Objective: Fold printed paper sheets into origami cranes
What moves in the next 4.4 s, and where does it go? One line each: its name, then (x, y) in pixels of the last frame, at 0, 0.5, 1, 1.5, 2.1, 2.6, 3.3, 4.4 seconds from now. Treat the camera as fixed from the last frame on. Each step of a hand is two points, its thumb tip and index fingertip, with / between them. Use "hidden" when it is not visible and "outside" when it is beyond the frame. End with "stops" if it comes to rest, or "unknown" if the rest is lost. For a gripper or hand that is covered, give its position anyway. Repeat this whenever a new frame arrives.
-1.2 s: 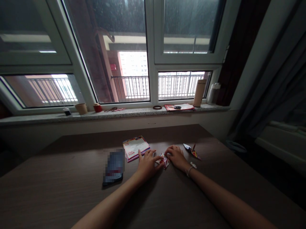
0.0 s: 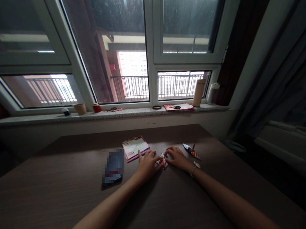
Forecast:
right hand: (166, 159)/(165, 156) (166, 161)/(165, 156) (165, 160)/(164, 155) (165, 162)/(164, 155) (165, 166)/(164, 155) (165, 160)/(164, 155) (165, 166)/(164, 156) (165, 166)/(164, 155)

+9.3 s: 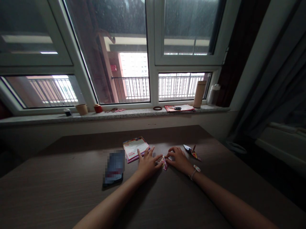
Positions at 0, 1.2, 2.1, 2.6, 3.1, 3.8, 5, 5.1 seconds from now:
left hand: (163, 163)/(163, 156) (161, 163)/(162, 155) (159, 166)/(160, 156) (160, 165)/(160, 158) (159, 165)/(159, 161) (156, 163)/(157, 160) (156, 163)/(159, 156) (156, 163)/(159, 157)

